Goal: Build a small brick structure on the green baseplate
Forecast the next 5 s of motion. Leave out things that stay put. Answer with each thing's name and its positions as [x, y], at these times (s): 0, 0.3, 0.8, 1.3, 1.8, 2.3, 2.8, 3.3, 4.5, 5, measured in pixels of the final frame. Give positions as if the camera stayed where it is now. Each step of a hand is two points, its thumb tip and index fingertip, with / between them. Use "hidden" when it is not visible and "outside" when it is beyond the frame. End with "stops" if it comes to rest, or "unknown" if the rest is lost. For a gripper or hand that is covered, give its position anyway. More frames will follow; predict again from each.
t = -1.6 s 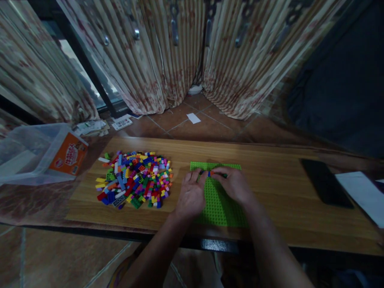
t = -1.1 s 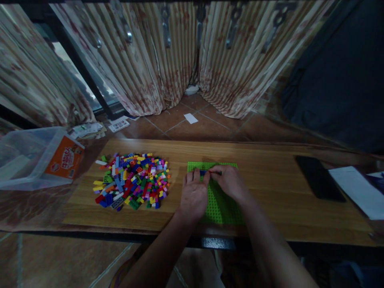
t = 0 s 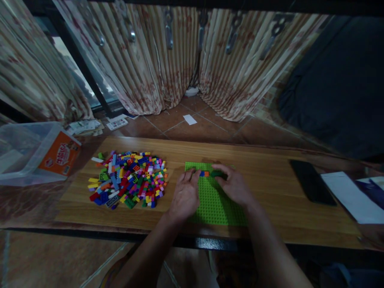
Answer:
left hand: [195, 186]/[200, 171] [196, 185]/[200, 171] [196, 186]/[200, 172] [195, 188]/[201, 172] [200, 191]/[210, 175] [201, 188]/[210, 177] [199, 190]/[209, 174] [191, 182]/[193, 164] [180, 176]/[181, 163] [136, 164]/[139, 156]
right hand: [217, 177]/[210, 168] [215, 175]/[211, 173] [214, 179]/[211, 175] [213, 176]/[211, 173] [211, 175]/[210, 173] [213, 175]/[208, 174] [217, 172]/[214, 169] [218, 168]/[220, 169] [212, 169]/[222, 163] [208, 171]/[217, 164]

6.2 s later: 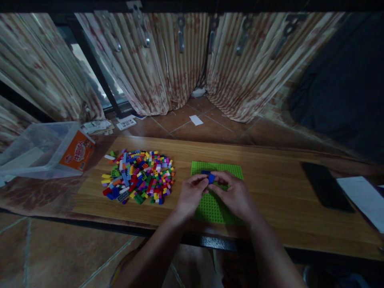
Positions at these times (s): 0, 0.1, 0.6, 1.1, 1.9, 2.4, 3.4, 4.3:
square blue brick: [211, 178] [216, 178] [222, 180] [222, 179] [222, 179] [222, 181] [178, 188] [173, 180]
left hand: [210, 179]/[211, 177] [211, 180]/[212, 177] [219, 188]/[221, 178] [220, 188]/[221, 177] [218, 187]/[221, 177] [218, 185]/[222, 181] [145, 164]/[147, 162] [56, 174]/[57, 172]
right hand: [210, 185]/[209, 177] [216, 184]/[214, 175] [225, 186]/[222, 175] [227, 179]/[225, 178] [228, 174]/[227, 179] [225, 174]/[229, 176] [175, 185]/[179, 180] [130, 200]/[124, 198]

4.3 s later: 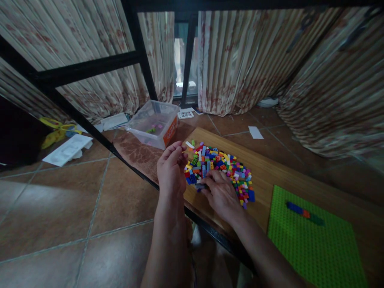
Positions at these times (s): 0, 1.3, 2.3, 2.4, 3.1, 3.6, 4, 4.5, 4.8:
gray brick: [200, 186] [293, 211] stops
left hand: [184, 147]/[181, 144] [290, 214]/[294, 210] [284, 213]/[285, 211] [285, 214]/[285, 212] [287, 213]/[291, 209] [286, 213]/[287, 211] [290, 216]/[295, 215] [285, 209]/[286, 215] [286, 209]/[286, 215]
right hand: [205, 189]/[200, 185] [299, 211]/[293, 209] [300, 213]/[289, 210] [301, 213]/[289, 210] [300, 212]/[289, 208] [298, 212]/[286, 210] [300, 213]/[288, 211] [301, 216]/[291, 215] [299, 216]/[289, 214]

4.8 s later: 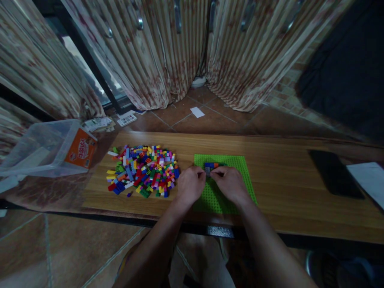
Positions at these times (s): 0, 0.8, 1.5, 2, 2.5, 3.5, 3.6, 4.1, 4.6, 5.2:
dark green brick: [145, 193] [145, 193] [145, 193] hidden hidden [209, 177] stops
left hand: [202, 173]/[206, 177] [202, 175]/[206, 179] [174, 159]/[182, 160] [130, 156]/[138, 160] [127, 156]/[133, 161] [198, 180]/[203, 175] [199, 180]/[204, 174] [201, 181]/[207, 173] stops
right hand: [212, 173]/[208, 175] [212, 175]/[209, 178] [181, 186]/[181, 183] [146, 199]/[142, 191] [143, 195]/[140, 189] [208, 181]/[209, 176] [207, 181]/[210, 176] [209, 183]/[207, 178] [212, 178]/[208, 179] [212, 178]/[209, 180]

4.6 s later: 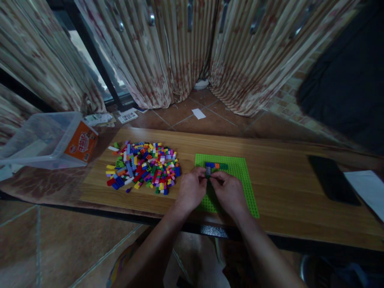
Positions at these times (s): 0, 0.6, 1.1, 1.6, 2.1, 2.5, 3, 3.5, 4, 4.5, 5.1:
left hand: [204, 180]/[208, 172] [204, 179]/[206, 172] [203, 178]/[206, 172] [203, 178]/[206, 173] [202, 178]/[206, 174] [202, 183]/[206, 176] [203, 183]/[207, 177] [202, 182]/[206, 178] [202, 184]/[206, 178] [199, 177]/[204, 174] [169, 167]/[176, 164]
right hand: [213, 178]/[209, 179] [213, 178]/[210, 180] [213, 177]/[209, 179] [212, 177]/[209, 179] [212, 177]/[209, 179] [214, 181]/[212, 181] [212, 182]/[210, 181] [212, 183]/[210, 180] [212, 183]/[209, 182] [234, 166]/[236, 167] [220, 171]/[221, 174]

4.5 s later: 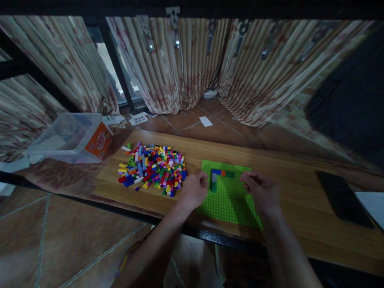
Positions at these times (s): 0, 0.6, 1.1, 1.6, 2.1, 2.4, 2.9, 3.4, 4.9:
small lime green brick: hidden hidden hidden hidden hidden hidden [128, 157] [208, 177] [234, 177]
left hand: [205, 182]/[210, 180] [177, 169]/[183, 168] [123, 188]/[121, 179] [135, 188]/[131, 180] [139, 186]/[135, 173] [125, 169]/[124, 163] [132, 161]/[133, 159] [209, 176]/[205, 180] [212, 175]/[212, 179]
right hand: [240, 174]/[241, 175] [226, 178]/[226, 181] [217, 182]/[218, 184] [214, 183]/[216, 183] [212, 182]/[214, 183] [212, 181]/[213, 182] [213, 177]/[213, 178] [207, 183]/[203, 177] [231, 180]/[235, 183]

